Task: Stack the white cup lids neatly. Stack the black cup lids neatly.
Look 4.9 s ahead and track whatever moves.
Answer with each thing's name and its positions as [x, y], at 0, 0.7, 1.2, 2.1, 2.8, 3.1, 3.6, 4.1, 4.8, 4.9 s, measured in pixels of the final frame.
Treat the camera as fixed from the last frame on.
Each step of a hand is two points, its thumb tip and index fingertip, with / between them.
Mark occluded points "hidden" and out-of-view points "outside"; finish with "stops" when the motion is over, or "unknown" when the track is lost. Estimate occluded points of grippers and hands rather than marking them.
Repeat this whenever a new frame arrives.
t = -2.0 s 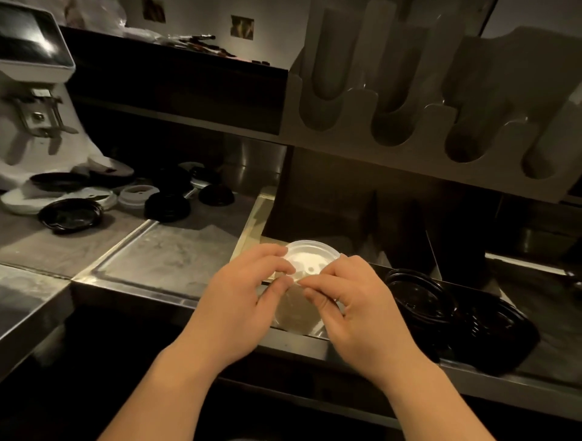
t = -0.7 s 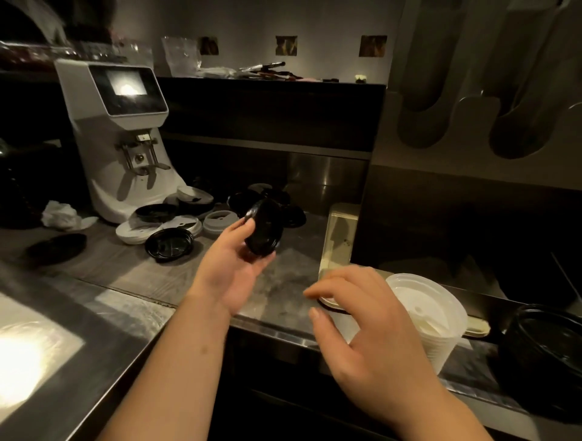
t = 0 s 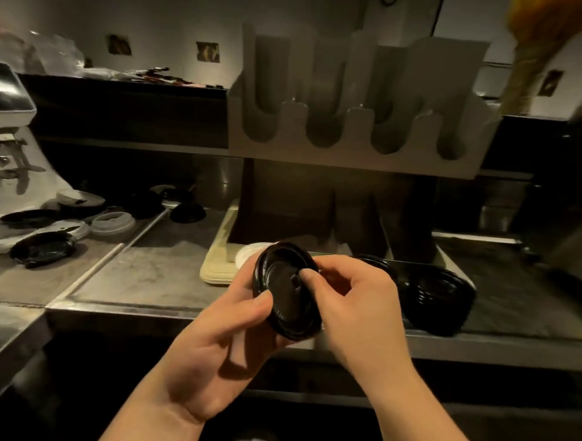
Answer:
black cup lid: [289, 291] [464, 273] [441, 283] hidden hidden hidden hidden hidden hidden hidden
black cup lid: hidden [383, 290] [356, 271] [414, 248] [440, 278] [439, 279] hidden hidden hidden hidden
left hand: [284, 300]/[299, 253] [357, 266]/[394, 272] [333, 245]/[358, 254] [401, 238]/[398, 245] [476, 328]/[458, 270] [477, 338]/[452, 271] [339, 249]/[345, 250] [120, 231]/[124, 231] [158, 211]/[156, 190] [158, 215]/[157, 201]
right hand: [305, 269]/[296, 258] [492, 270]/[482, 261] [466, 275]/[457, 263] [439, 238]/[434, 234] [446, 266]/[440, 261] [446, 269]/[451, 261] [360, 199]/[356, 203] [124, 226]/[122, 227] [157, 203]/[167, 184] [161, 205]/[165, 190]

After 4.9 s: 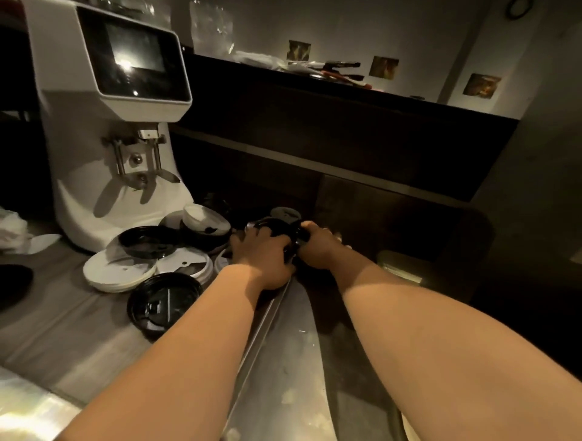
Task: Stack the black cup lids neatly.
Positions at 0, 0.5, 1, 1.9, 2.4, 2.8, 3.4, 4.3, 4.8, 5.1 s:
black cup lid: [273, 233] [268, 233] [262, 233] [341, 369] hidden hidden hidden hidden hidden outside
translucent white cup lid: hidden [266, 230] [316, 239] [375, 264] outside outside outside outside stops
left hand: [294, 263]/[290, 239] [292, 261]/[289, 251] [252, 222]/[256, 220] [323, 315]/[357, 279] unknown
right hand: [297, 247]/[299, 223] [298, 257]/[305, 239] [333, 236]/[332, 222] [410, 291]/[409, 264] outside outside outside outside unknown

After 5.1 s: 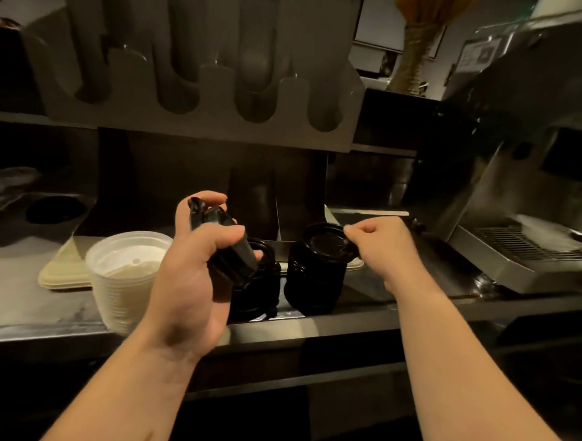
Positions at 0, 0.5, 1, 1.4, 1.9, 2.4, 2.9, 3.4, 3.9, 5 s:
black cup lid: [329, 242] [315, 255] hidden hidden hidden [314, 252] hidden hidden hidden hidden
black cup lid: [223, 241] [221, 221] [234, 222] [253, 220] [261, 257] [304, 182] [246, 249] [244, 252] [243, 251] [253, 257]
left hand: [236, 238]/[235, 200] [237, 184]/[232, 182] [240, 172]/[241, 186] [228, 215]/[243, 203] [247, 233]/[252, 227] [225, 192]/[218, 176] [240, 266]/[245, 242] [234, 271]/[240, 255] [240, 276]/[240, 265] [258, 289]/[256, 220]
right hand: [347, 226]/[341, 241] [337, 243]/[333, 252] [270, 224]/[270, 199] [289, 207]/[282, 205] [273, 233]/[264, 198] [314, 189]/[321, 183] [263, 243]/[271, 232] [268, 243]/[275, 244] [266, 243]/[278, 246] [270, 245]/[271, 242]

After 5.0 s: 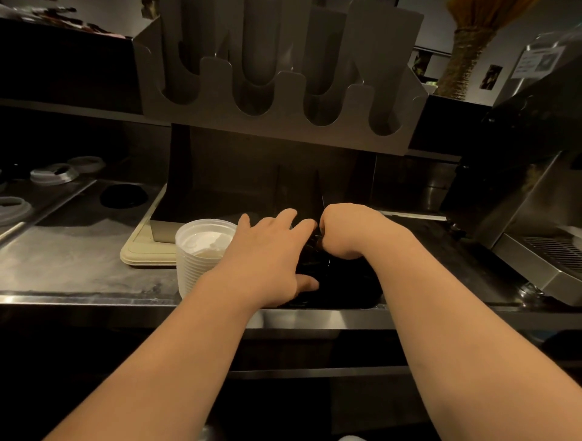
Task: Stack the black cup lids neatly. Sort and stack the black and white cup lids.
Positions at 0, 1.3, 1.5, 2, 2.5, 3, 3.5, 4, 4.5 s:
black cup lid: [124, 195] [124, 195] [124, 195] [124, 195] [124, 195] [93, 214] [60, 202] [51, 194] [115, 142]
translucent white cup lid: [12, 210] [12, 210] [12, 210] [12, 210] [12, 210] [10, 220] outside outside [24, 69]
left hand: [318, 279]/[317, 216] [327, 270]/[318, 226] [320, 254]/[320, 206] [24, 220]/[22, 228] outside outside [3, 222]/outside outside [26, 61]/[22, 77]
right hand: [323, 239]/[325, 238] [327, 204]/[337, 232] [335, 186]/[341, 211] [32, 212]/[38, 208] [70, 209]/[93, 189] [62, 216]/[83, 198] [35, 185]/[35, 169] [47, 168]/[22, 174] [114, 131]/[117, 103]

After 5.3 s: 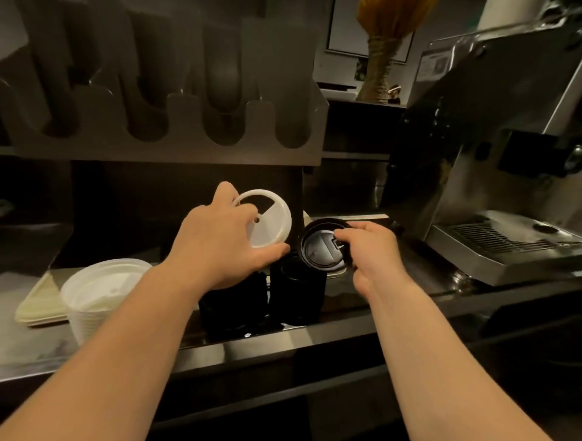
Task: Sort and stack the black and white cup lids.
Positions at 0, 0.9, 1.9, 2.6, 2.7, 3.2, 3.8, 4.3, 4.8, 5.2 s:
black cup lid: [326, 246] [290, 263] [290, 263] [290, 263] [290, 263] [290, 263] hidden hidden hidden hidden
translucent white cup lid: [262, 219] [238, 197] [184, 187] [104, 255] [96, 274] [93, 279] [99, 281] stops
black cup lid: hidden hidden [105, 273] outside outside outside [173, 198] [305, 243] [298, 257] [299, 260]
left hand: [290, 245]/[254, 224] [268, 210]/[234, 206] [151, 144]/[208, 190] outside outside outside [119, 159]/[177, 170] [264, 254]/[282, 217] [304, 267]/[290, 247] [305, 272]/[292, 253]
right hand: [335, 235]/[337, 226] [292, 234]/[299, 215] [178, 253]/[165, 121] [47, 301]/[98, 227] [33, 313]/[101, 253] [31, 312]/[107, 257] [218, 200]/[211, 192] [326, 235]/[328, 253] [307, 250]/[307, 256] [315, 240]/[322, 266]

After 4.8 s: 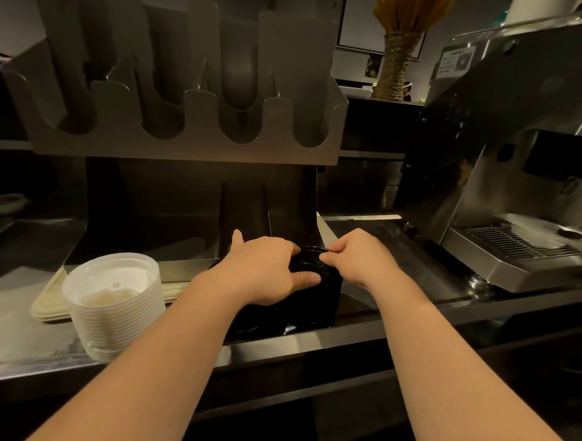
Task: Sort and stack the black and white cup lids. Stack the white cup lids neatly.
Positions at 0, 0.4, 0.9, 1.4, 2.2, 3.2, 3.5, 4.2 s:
left hand: [320, 270]/[304, 248] [321, 275]/[306, 255] [131, 200]/[132, 207] outside outside outside outside outside
right hand: [321, 252]/[321, 258] [329, 242]/[337, 268] [148, 192]/[136, 202] outside outside outside outside outside

